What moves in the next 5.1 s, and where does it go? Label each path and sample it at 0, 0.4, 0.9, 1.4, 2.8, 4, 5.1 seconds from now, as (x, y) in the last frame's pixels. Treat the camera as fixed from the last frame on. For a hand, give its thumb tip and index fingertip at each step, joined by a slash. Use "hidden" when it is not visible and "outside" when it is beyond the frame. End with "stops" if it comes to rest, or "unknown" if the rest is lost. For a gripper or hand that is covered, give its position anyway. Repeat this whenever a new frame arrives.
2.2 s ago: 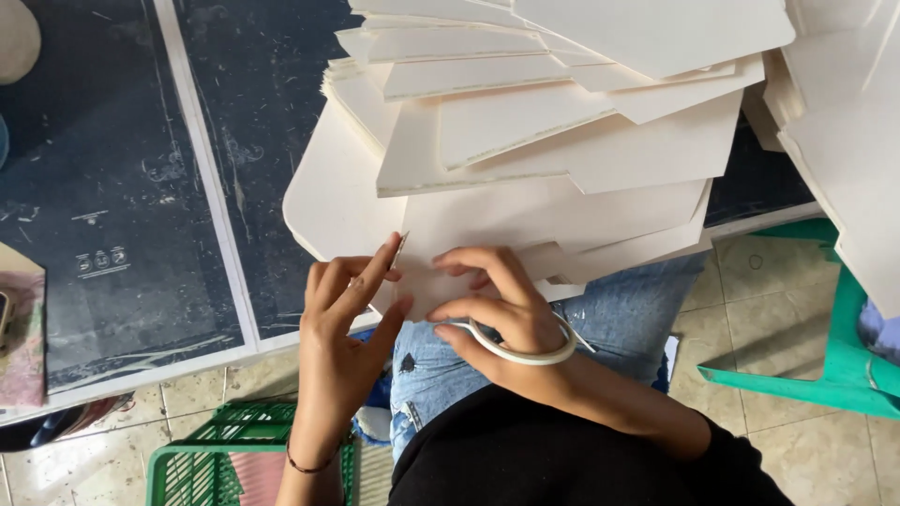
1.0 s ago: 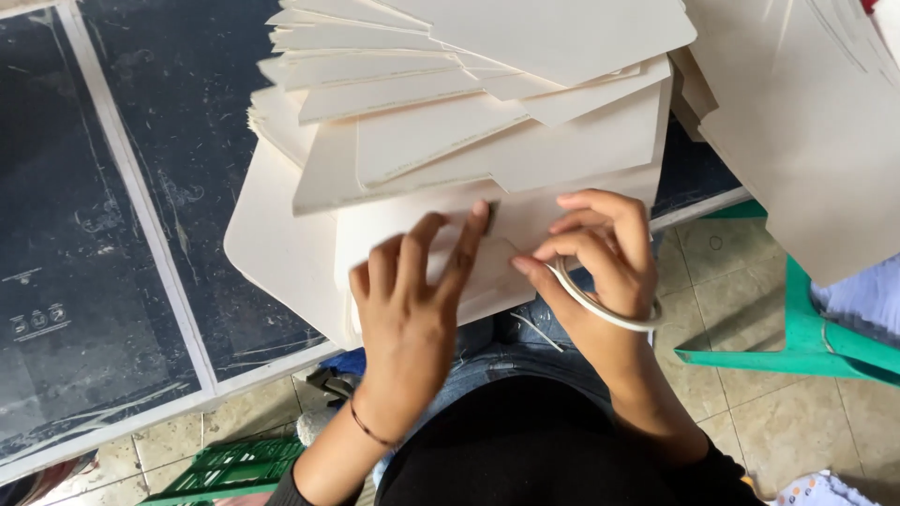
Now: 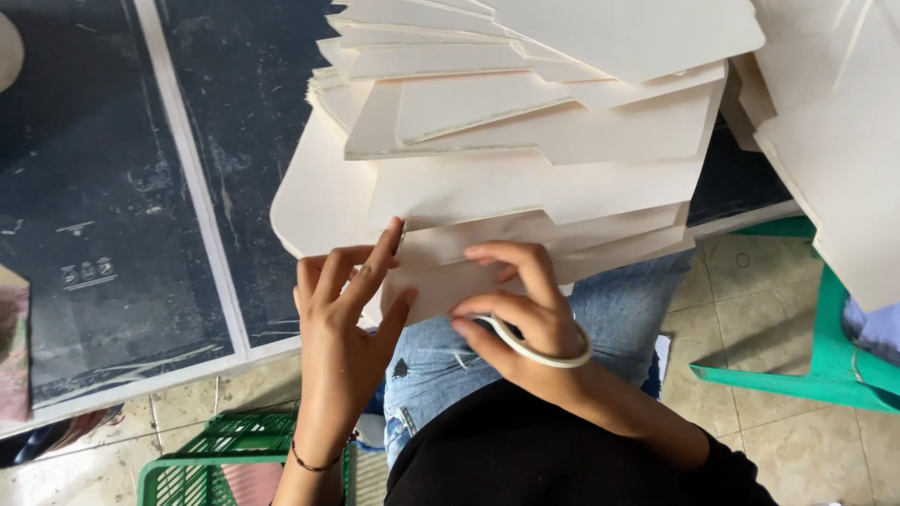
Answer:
thin white tape roll: (540, 342) (510, 346) (638, 299) (637, 276) (532, 349) (638, 284) (704, 139)
small metal blade: (402, 232) (367, 250) (402, 242) (536, 183) (385, 260) (503, 185) (264, 158)
fanned bunch of cream envelope sheets: (546, 82) (546, 82) (546, 82) (546, 82) (546, 82) (546, 82) outside
cream die-cut envelope sheet: hidden hidden hidden hidden hidden (513, 237) (484, 86)
left hand: (409, 286)/(394, 223) (410, 313)/(358, 241) (450, 298)/(398, 234) (467, 223)/(528, 175) (407, 313)/(379, 252) (431, 217)/(490, 168) (376, 224)/(251, 165)
right hand: (454, 319)/(459, 314) (423, 320)/(428, 313) (552, 263)/(573, 263) (559, 233)/(575, 232) (446, 314)/(461, 288) (536, 246)/(563, 234) (630, 70)/(645, 69)

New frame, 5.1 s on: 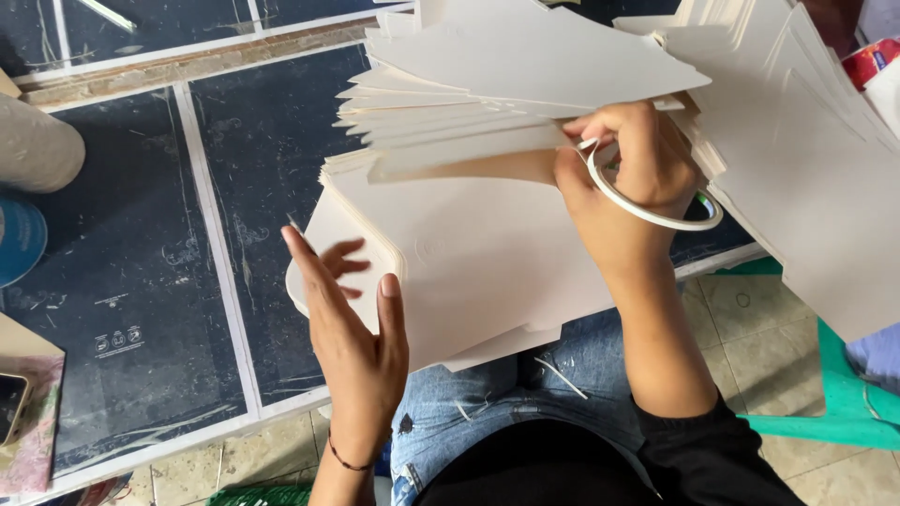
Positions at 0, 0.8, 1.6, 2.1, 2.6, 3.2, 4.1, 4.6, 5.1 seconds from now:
thin white tape roll: (652, 194) (629, 172) (584, 224) (636, 143) (709, 81) (737, 72) (719, 109) (714, 114) (689, 115)
small metal blade: (295, 228) (533, 261) (525, 266) (484, 193) (488, 216) (472, 209) (355, 43) hidden hidden
fanned bunch of cream envelope sheets: (520, 87) (518, 94) (521, 99) (529, 40) (517, 4) (549, 7) (547, 11) outside (519, 4)
cream die-cut envelope sheet: (471, 162) (458, 186) (484, 222) (490, 170) (487, 161) (476, 154) (497, 188) (491, 198) (478, 201)
left hand: (387, 277)/(285, 234) (496, 250)/(528, 253) (473, 273)/(517, 254) (433, 221)/(477, 185) (425, 231)/(478, 203) (422, 237)/(458, 199) (402, 140)/(340, 57) (414, 80)/(349, 32) (423, 98)/(352, 33)
right hand: (587, 143)/(596, 144) (547, 162)/(551, 156) (525, 210)/(515, 218) (541, 100)/(572, 110) (622, 29)/(680, 34) (641, 14)/(706, 22) (638, 43)/(692, 57) (641, 42)/(691, 60) (625, 55)/(673, 71)

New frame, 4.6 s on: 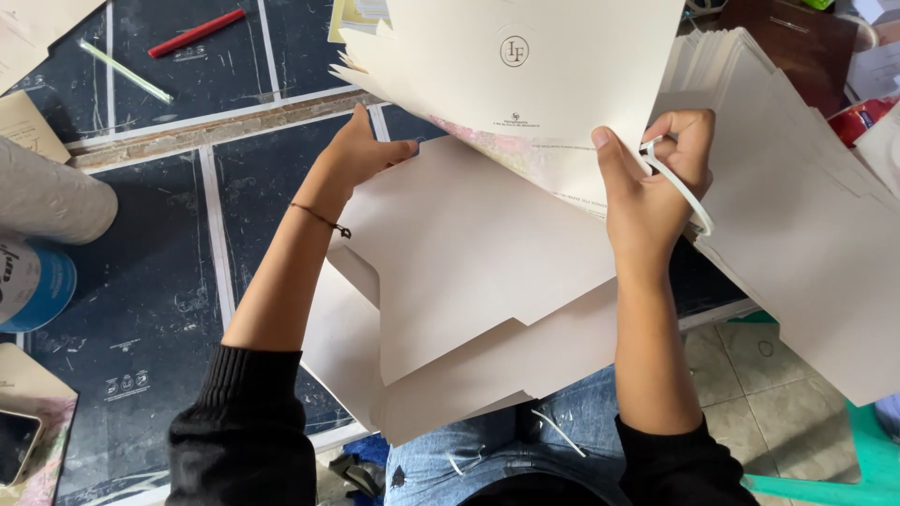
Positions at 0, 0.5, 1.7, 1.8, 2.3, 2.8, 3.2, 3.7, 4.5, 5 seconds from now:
thin white tape roll: (678, 190) (655, 190) (555, 340) (559, 360) (515, 382) (483, 399) (587, 345) (595, 325) (596, 389) (542, 446)
small metal blade: hidden hidden (477, 306) (481, 300) (397, 312) (375, 319) (376, 318) (430, 363) (513, 313) (409, 366)
fanned bunch of cream envelope sheets: (523, 84) (497, 89) (484, 208) stops
cream die-cut envelope sheet: (485, 253) (472, 256) (466, 283) (469, 285) (468, 302) (451, 309) (454, 300) (473, 293) (455, 276) (455, 276)
left hand: (410, 148)/(353, 106) (418, 164)/(355, 108) (502, 363)/(469, 300) (506, 356)/(476, 291) (393, 359)/(391, 305) (398, 377)/(369, 316) (397, 377)/(370, 312) (396, 383)/(419, 355) (496, 346)/(507, 302) (395, 407)/(400, 359)
right hand: (605, 124)/(651, 141) (591, 135)/(637, 150) (493, 312)/(495, 307) (501, 315)/(502, 321) (441, 369)/(439, 362) (407, 389)/(413, 378) (507, 319)/(522, 317) (516, 310)/(534, 309) (533, 336)/(535, 341) (461, 431)/(464, 423)

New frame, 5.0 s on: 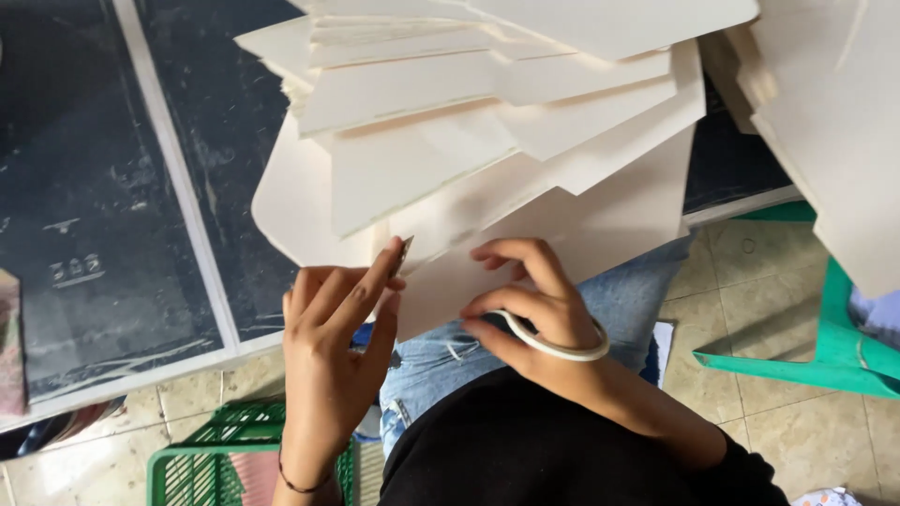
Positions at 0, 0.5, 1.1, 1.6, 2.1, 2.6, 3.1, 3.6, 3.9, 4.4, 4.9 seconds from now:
thin white tape roll: (555, 337) (508, 353) (629, 299) (618, 290) (597, 323) (501, 334) (530, 347) (616, 301) (621, 290) (593, 322) (493, 346)
small metal blade: (404, 252) (377, 286) (405, 286) (505, 210) (510, 241) (370, 262) (376, 275) (487, 257) (506, 199) (509, 242) (390, 266)
left hand: (388, 297)/(393, 242) (392, 328)/(369, 275) (413, 324)/(401, 275) (437, 243)/(500, 198) (474, 277)/(500, 233) (389, 314)/(363, 246) (396, 323)/(369, 264) (479, 297)/(482, 244) (462, 230)/(497, 186) (479, 273)/(508, 240) (385, 313)/(381, 260)
right hand: (464, 322)/(468, 314) (416, 335)/(424, 331) (545, 270)/(562, 273) (543, 247)/(552, 245) (524, 267)/(530, 267) (413, 330)/(422, 327) (449, 309)/(453, 298) (536, 272)/(559, 276) (541, 239)/(555, 241) (526, 264)/(528, 270) (406, 334)/(411, 328)

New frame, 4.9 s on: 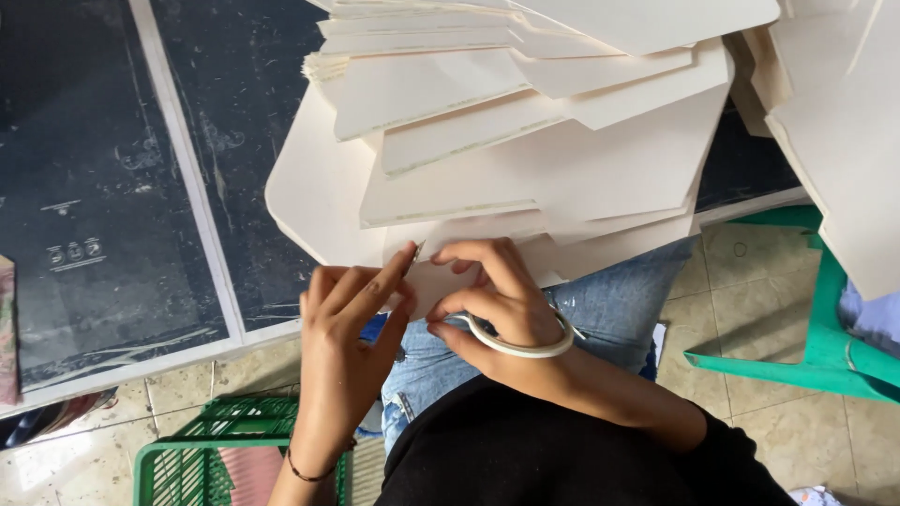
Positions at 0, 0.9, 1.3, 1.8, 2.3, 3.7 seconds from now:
thin white tape roll: (520, 336) (645, 292) (648, 268) (629, 316) (515, 329) (663, 291)
small metal blade: (416, 253) (511, 218) (540, 174) (548, 216) (405, 266) (541, 202)
left hand: (408, 300)/(409, 247) (494, 279)/(500, 218) (475, 207)/(533, 160) (512, 248)/(542, 210) (407, 309)/(405, 251) (461, 236)/(534, 190)
right hand: (432, 322)/(438, 316) (560, 253)/(583, 261) (563, 221)/(586, 220) (555, 261)/(561, 257) (427, 323)/(430, 318) (575, 245)/(591, 247)

